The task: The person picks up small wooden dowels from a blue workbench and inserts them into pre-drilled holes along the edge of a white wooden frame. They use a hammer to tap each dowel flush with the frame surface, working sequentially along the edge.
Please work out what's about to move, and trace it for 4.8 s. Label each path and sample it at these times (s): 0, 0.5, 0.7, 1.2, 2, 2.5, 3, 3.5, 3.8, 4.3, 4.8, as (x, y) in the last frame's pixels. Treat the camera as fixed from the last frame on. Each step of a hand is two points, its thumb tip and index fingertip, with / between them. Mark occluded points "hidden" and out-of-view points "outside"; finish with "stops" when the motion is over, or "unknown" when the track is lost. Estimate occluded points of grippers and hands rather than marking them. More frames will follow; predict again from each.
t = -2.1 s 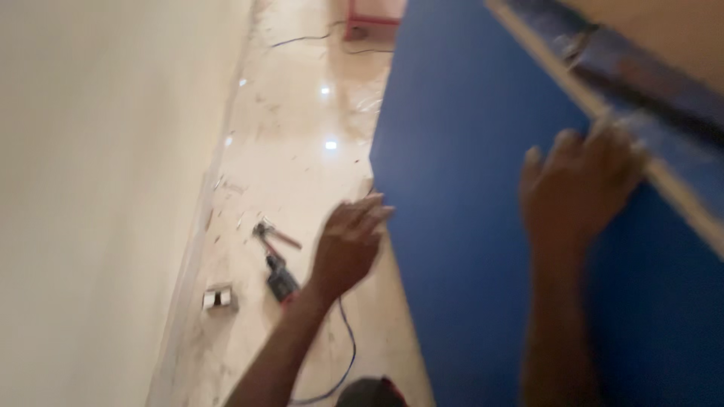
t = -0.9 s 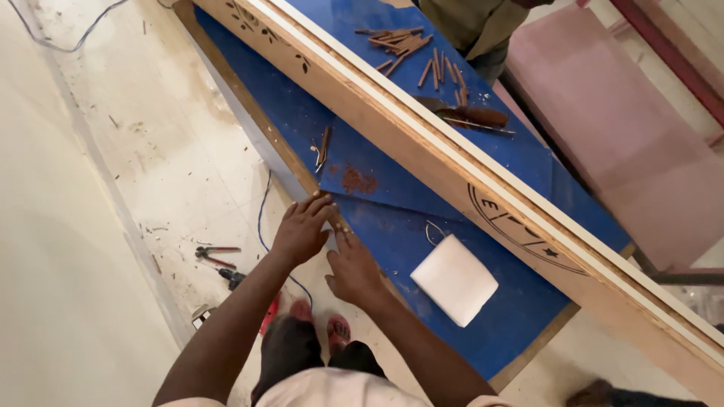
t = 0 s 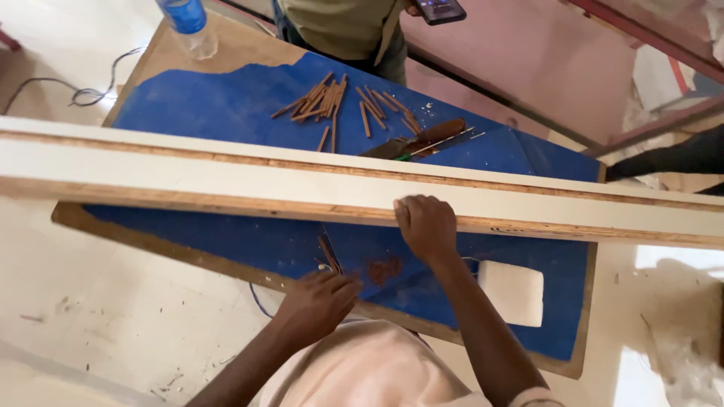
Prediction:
wide chisel with wooden handle: (414, 140) (414, 140) (445, 128) (404, 138) (385, 134) (366, 143) (353, 146) (349, 150) (350, 149) (351, 150) (352, 134)
small wooden dowel: hidden hidden hidden hidden (454, 115) (447, 119) (451, 128) (448, 127) (420, 121) (404, 120) (404, 120)
small wooden dowel: hidden hidden hidden hidden (445, 117) (445, 117) (445, 117) (445, 117) (445, 117) (441, 131) (416, 115)
small wooden dowel: hidden hidden hidden hidden hidden hidden hidden hidden (451, 124) (438, 126) (423, 127)
left hand: (352, 304)/(354, 290) (389, 170)/(384, 163) (438, 154)/(429, 138) (410, 156)/(414, 147) (378, 163)/(379, 153) (370, 167)/(368, 159) (342, 162)/(338, 157) (345, 166)/(342, 158) (346, 166)/(341, 157) (347, 166)/(344, 157) (374, 150)/(375, 151)
right hand: (397, 200)/(403, 199) (417, 213)/(417, 217) (420, 211)/(418, 206) (416, 208)/(419, 208) (415, 218)/(424, 225) (442, 155)/(446, 147) (453, 137)/(453, 139) (451, 138)/(454, 142) (451, 138)/(451, 140) (449, 152)/(453, 146) (426, 143)/(426, 145)

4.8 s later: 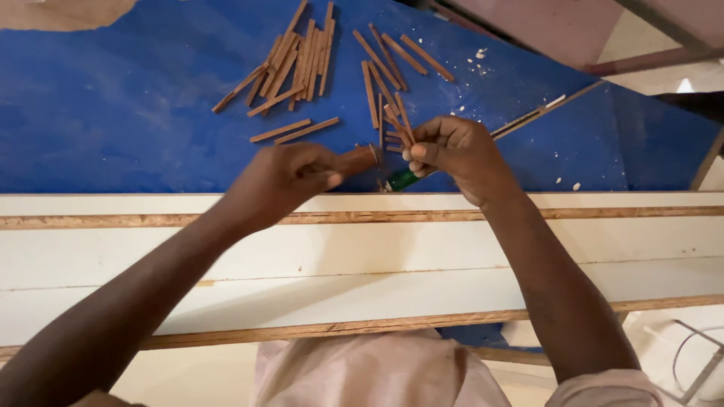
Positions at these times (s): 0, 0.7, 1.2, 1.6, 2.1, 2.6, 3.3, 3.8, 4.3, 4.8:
small wooden dowel: (398, 128) (377, 161) (365, 152) (360, 151) (359, 154) (359, 157) (365, 198) (349, 195) (331, 193) (313, 190)
small wooden dowel: (406, 122) (396, 140) (394, 143) (390, 145) (382, 151) (394, 154) (385, 185) (362, 179) (336, 172) (308, 165)
small wooden dowel: (377, 60) (377, 60) (377, 60) (377, 60) (377, 60) (377, 60) (377, 60) (377, 60) (385, 84) (366, 140)
left hand: (338, 183)/(338, 172) (367, 149)/(380, 157) (358, 138)/(360, 147) (355, 138)/(353, 145) (355, 142)/(356, 146) (356, 145)/(357, 148) (381, 198)/(383, 193) (356, 239)/(353, 233) (351, 210)/(346, 202) (321, 169)/(325, 168)
right hand: (412, 149)/(411, 143) (406, 167)/(412, 158) (410, 158)/(404, 160) (406, 160)/(401, 161) (400, 176)/(403, 162) (399, 172)/(409, 162) (389, 193)/(402, 177) (420, 138)/(422, 133) (406, 107)/(407, 110) (404, 152)/(394, 148)

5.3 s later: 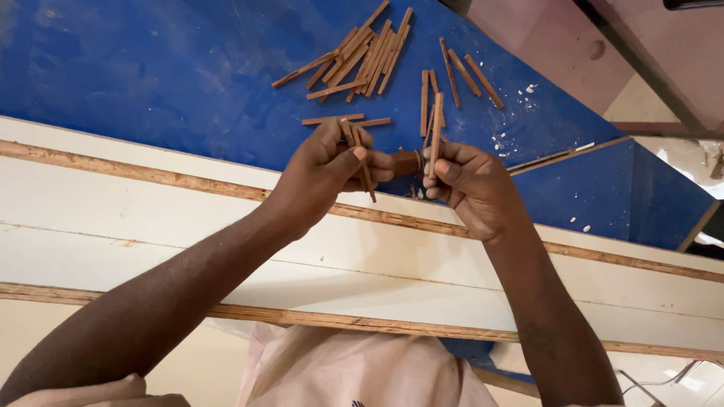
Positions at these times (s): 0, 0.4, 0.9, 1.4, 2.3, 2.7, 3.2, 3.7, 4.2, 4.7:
small wooden dowel: (364, 166) (372, 216) hidden hidden hidden hidden hidden hidden hidden hidden
small wooden dowel: (436, 136) (413, 142) (372, 192) (379, 168) hidden hidden hidden hidden hidden hidden
small wooden dowel: (336, 90) (336, 90) (336, 90) (336, 90) (369, 139) (353, 144) hidden hidden hidden hidden
bunch of wooden dowels: (376, 58) (376, 58) (376, 58) (376, 58) (376, 58) (376, 58) (376, 58) (376, 58) (358, 90) (366, 133)
left hand: (360, 146)/(363, 142) (383, 191)/(384, 192) (380, 170)/(366, 184) (377, 199)/(368, 178) (356, 148)/(363, 152) (358, 143)/(371, 140) (372, 200)/(382, 193) (381, 236)/(380, 231) (379, 236)/(382, 233) (382, 241)/(382, 236)
right hand: (438, 162)/(428, 156) (421, 184)/(417, 177) (403, 208)/(407, 194) (417, 183)/(421, 166) (389, 147)/(382, 148) (374, 166)/(372, 163) (409, 111)/(403, 86) (408, 128)/(403, 108) (380, 106)/(360, 86) (376, 114)/(370, 102)

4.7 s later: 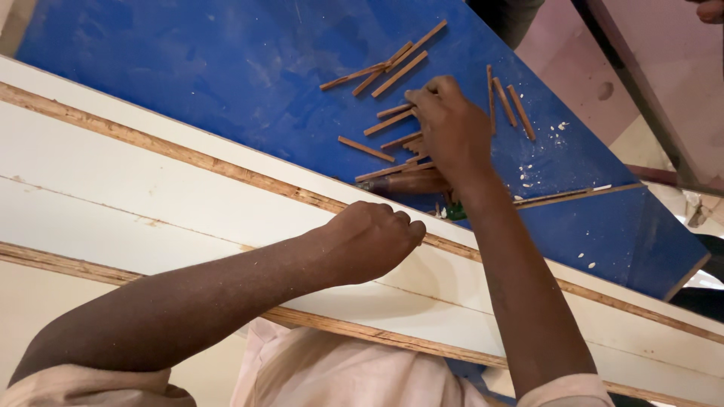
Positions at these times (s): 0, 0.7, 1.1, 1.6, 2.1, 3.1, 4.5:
bunch of wooden dowels: (412, 130) (412, 142) (412, 142) (412, 141) (420, 141) (419, 134) (500, 130)
left hand: (397, 241)/(398, 237) (402, 241)/(400, 235) (395, 241)/(400, 236) (396, 242)/(399, 236) (402, 245)/(395, 236) (383, 240)/(386, 237) (471, 153)/(468, 145)
right hand: (413, 108)/(410, 94) (409, 117)/(412, 113) (410, 87)/(406, 69) (413, 118)/(418, 108) (440, 109)/(444, 107) (383, 153)/(387, 144) (470, 185)/(467, 179)

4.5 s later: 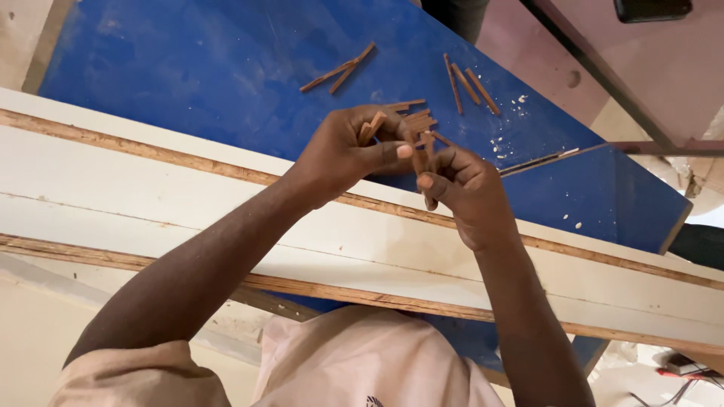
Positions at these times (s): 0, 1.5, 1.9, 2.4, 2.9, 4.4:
small wooden dowel: (369, 129) (401, 138) (376, 112) (375, 109) (380, 124) hidden
left hand: (408, 148)/(408, 143) (415, 154)/(412, 137) (391, 118)/(379, 115) (383, 114)/(383, 105) (407, 146)/(401, 140) (422, 146)/(418, 146)
right hand: (421, 177)/(422, 174) (437, 137)/(444, 130) (400, 137)/(396, 131) (430, 124)/(430, 114) (464, 122)/(471, 120) (498, 130)/(506, 126)

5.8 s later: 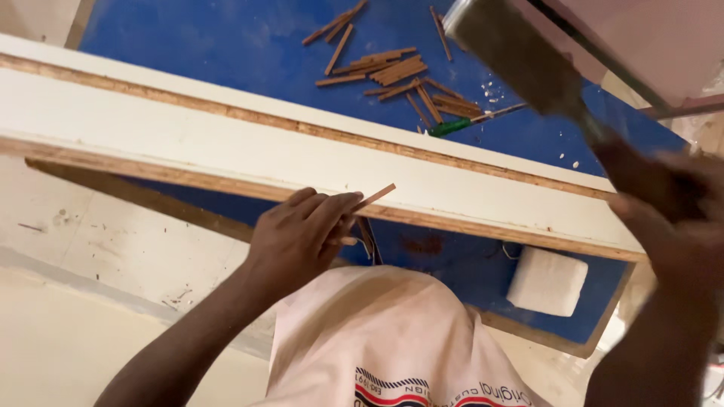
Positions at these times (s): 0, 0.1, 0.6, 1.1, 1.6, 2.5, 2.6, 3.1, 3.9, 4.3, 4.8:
wide chisel with wooden handle: (577, 111) (579, 190) (555, 362) outside outside outside outside (489, 385) outside outside (500, 389)
left hand: (352, 225)/(355, 201) (359, 240)/(361, 218) (390, 260)/(383, 261) (401, 248)/(393, 245) (403, 238)/(399, 229) (408, 249)/(406, 243) (408, 246)/(405, 241) (415, 250)/(412, 246) (401, 243)/(400, 242) stops
right hand: (611, 198)/(656, 179) (614, 295)/(653, 254) (570, 338)/(602, 326) (503, 317)/(532, 310) (497, 328)/(519, 301) (485, 296)/(512, 300) (488, 300)/(517, 304) (460, 275)/(484, 282) (484, 294)/(513, 294) (473, 291)/(500, 294) (471, 279)/(496, 281)

